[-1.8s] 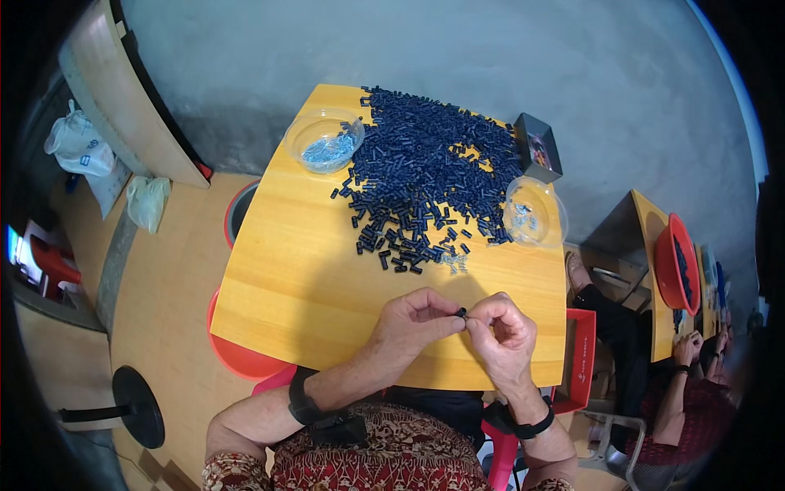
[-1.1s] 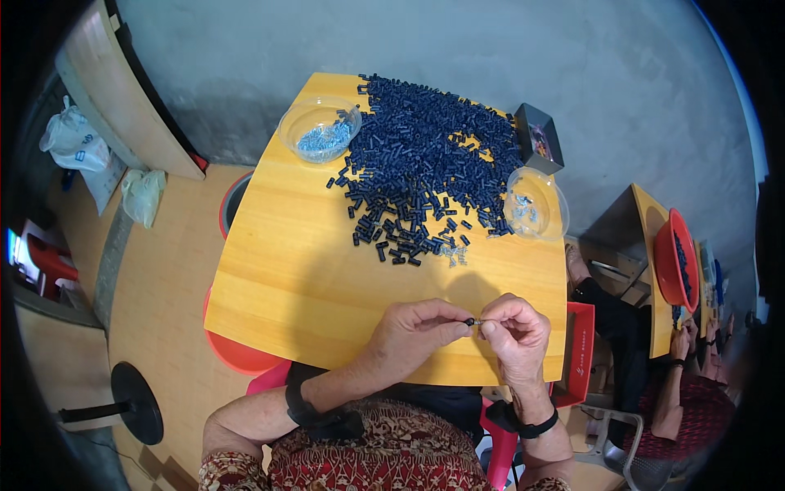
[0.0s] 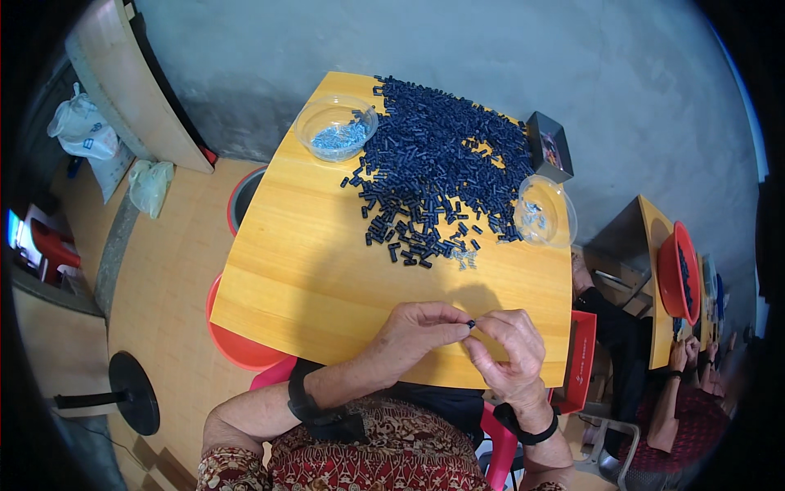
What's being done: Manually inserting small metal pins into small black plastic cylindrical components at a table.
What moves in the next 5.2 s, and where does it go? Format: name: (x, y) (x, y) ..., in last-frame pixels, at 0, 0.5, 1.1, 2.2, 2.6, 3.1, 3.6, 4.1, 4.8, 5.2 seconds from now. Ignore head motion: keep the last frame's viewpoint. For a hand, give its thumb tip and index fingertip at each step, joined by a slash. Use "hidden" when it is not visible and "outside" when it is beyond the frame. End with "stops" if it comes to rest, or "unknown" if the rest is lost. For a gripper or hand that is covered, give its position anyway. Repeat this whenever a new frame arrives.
small black plastic component: (471, 324) (468, 324) (461, 315) (438, 287) (431, 258) (458, 280) (465, 294) (463, 292) (470, 302) (473, 308)
small black plastic cylinder: hidden hidden hidden hidden hidden hidden hidden (470, 310) (485, 306) (487, 307)
left hand: (464, 332)/(469, 322) (462, 332)/(466, 324) (459, 324)/(461, 317) (431, 296)/(434, 291) (428, 269)/(431, 263) (457, 291)/(458, 280) (461, 302)/(460, 294) (460, 301)/(460, 293) (467, 312)/(466, 302) (470, 320)/(471, 310)
right hand: (470, 339)/(482, 322) (469, 334)/(478, 327) (468, 326)/(470, 317) (482, 225)/(482, 219) (478, 240)/(479, 236) (467, 303)/(472, 295) (469, 317)/(477, 309) (473, 319)/(481, 314) (486, 315)/(490, 310) (493, 314)/(497, 308)

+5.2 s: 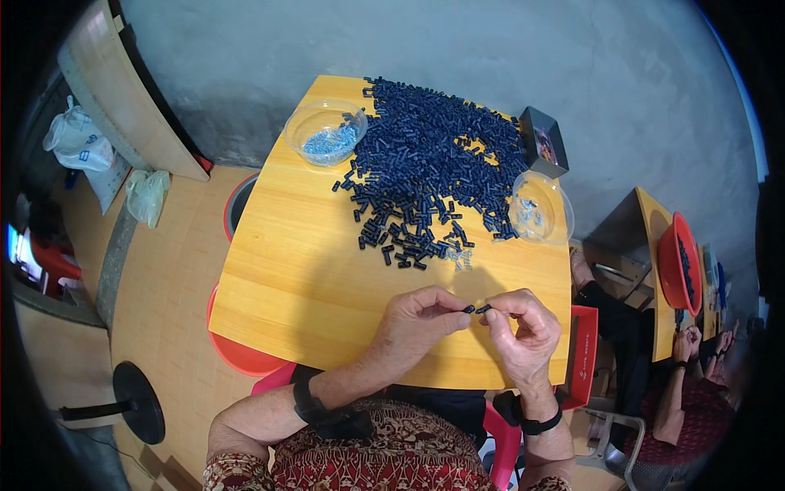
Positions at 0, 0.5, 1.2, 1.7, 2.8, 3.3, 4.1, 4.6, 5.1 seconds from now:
small black plastic component: (469, 309) (468, 314) (472, 320) (493, 331) (495, 327) (485, 331) (475, 323) (209, 234) hidden
small black plastic cylinder: (483, 308) (480, 312) (481, 317) (498, 327) hidden hidden hidden hidden hidden
left hand: (466, 321)/(467, 311) (464, 325)/(466, 317) (469, 330)/(470, 321) (487, 339)/(492, 329) (486, 325)/(491, 332) (480, 337)/(486, 340) (465, 327)/(471, 329) (207, 242)/(212, 240) (231, 283)/(234, 278)
right hand: (490, 314)/(494, 308) (488, 317)/(493, 310) (489, 319)/(494, 316) (504, 329)/(511, 326) (491, 339)/(507, 326) (485, 339)/(496, 331) (473, 334)/(484, 331) (468, 314)/(471, 305) (455, 280)/(457, 275)

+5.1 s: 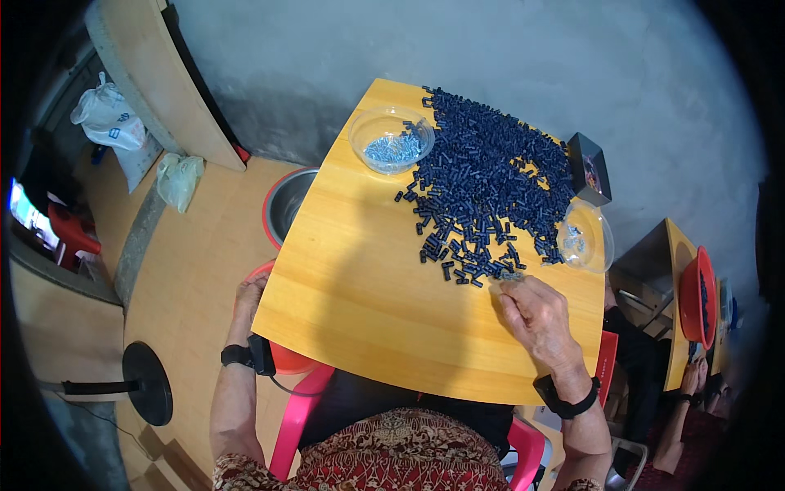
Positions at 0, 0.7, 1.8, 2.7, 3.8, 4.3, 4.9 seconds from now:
small black plastic component: hidden (471, 314) hidden hidden (478, 340) (481, 342) (485, 348)
left hand: (267, 280)/(270, 275) (419, 319)/(427, 314) (479, 334)/(484, 334) (476, 338)/(486, 338) (475, 346)/(477, 344) (475, 347)/(478, 343) (478, 353)/(479, 346)
right hand: (507, 300)/(510, 295) (480, 322)/(484, 315) (487, 347)/(493, 336) (483, 352)/(492, 338) (546, 283)/(542, 272) (540, 298)/(540, 291) (516, 314)/(520, 310)

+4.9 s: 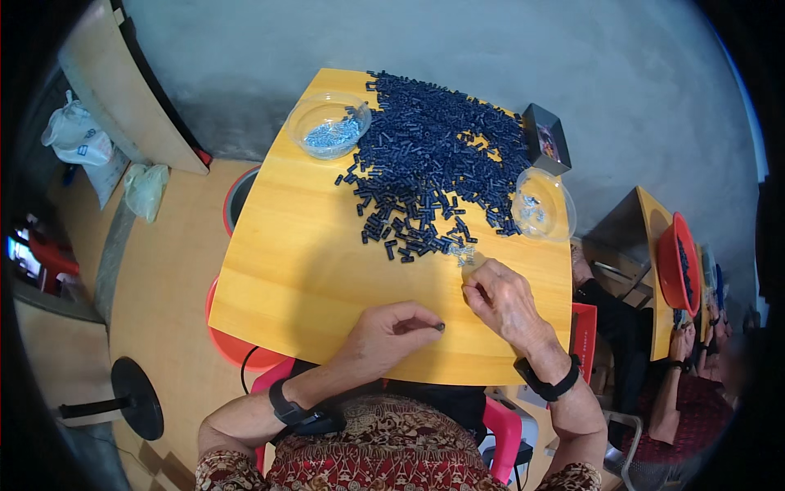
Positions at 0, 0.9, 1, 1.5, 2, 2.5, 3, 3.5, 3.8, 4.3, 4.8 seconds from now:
small black plastic component: (439, 327) (467, 334) (467, 336) (465, 336) (462, 337) (458, 337) hidden hidden hidden (425, 282) (421, 282)
left hand: (432, 332)/(434, 325) (462, 340)/(462, 333) (462, 340)/(461, 335) (461, 345)/(457, 336) (456, 347)/(454, 339) (454, 345)/(455, 337) (454, 343)/(456, 335) (451, 337)/(456, 328) (448, 324)/(454, 318) (421, 290)/(421, 283) (418, 289)/(419, 281)
right hand: (473, 289)/(476, 285) (483, 343)/(484, 332) (481, 341)/(480, 333) (477, 341)/(482, 332) (473, 349)/(474, 338) (467, 351)/(470, 338) (464, 348)/(469, 335) (460, 345)/(469, 332) (458, 330)/(467, 318) (500, 270)/(503, 260) (428, 211)/(434, 175)

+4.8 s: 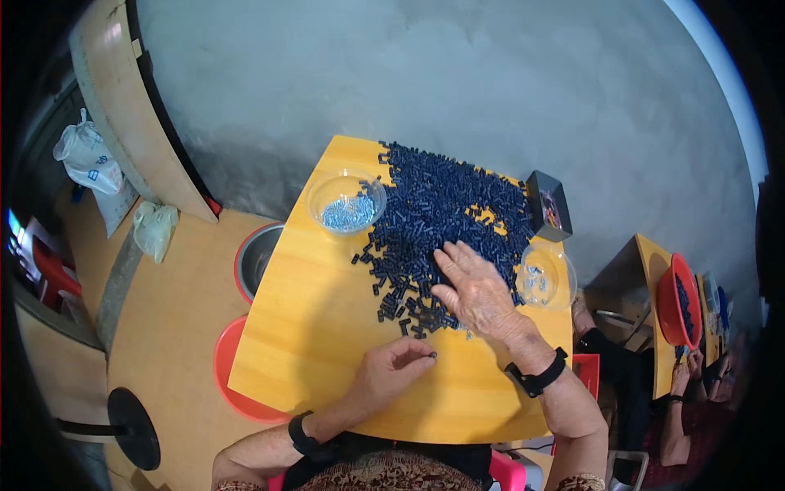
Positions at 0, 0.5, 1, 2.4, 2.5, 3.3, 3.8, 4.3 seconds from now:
small black plastic component: (433, 355) (433, 357) (426, 347) (430, 347) (428, 349) (427, 350) (419, 342) (438, 343)
right hand: (440, 290)/(445, 256) (441, 321)/(453, 275) (423, 319)/(431, 271) (444, 276)/(447, 273) (446, 278)/(448, 273) (442, 277)/(443, 274) (446, 280)/(448, 277) (451, 344)/(448, 339)

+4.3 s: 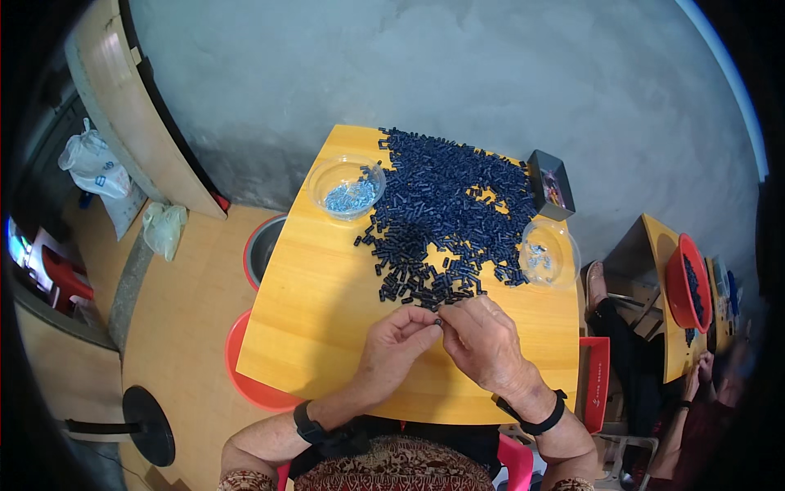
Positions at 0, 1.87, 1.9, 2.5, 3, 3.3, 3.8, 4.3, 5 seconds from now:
small black plastic component: (439, 322) (493, 345) (494, 345) (494, 347) (488, 353) (490, 344) (494, 353) stops
left hand: (434, 331)/(437, 323) (490, 354)/(491, 344) (490, 355)/(491, 344) (488, 355)/(491, 347) (483, 361)/(486, 352) (484, 352)/(490, 346) (485, 353)/(491, 357) (488, 362)/(493, 359) (484, 350)/(490, 356)
right hand: (452, 322)/(448, 316) (513, 348)/(516, 344) (513, 348)/(517, 344) (508, 346)/(510, 344) (495, 356)/(500, 355) (492, 361)/(500, 345) (490, 362)/(503, 345) (496, 359)/(498, 354) (487, 366)/(501, 348)

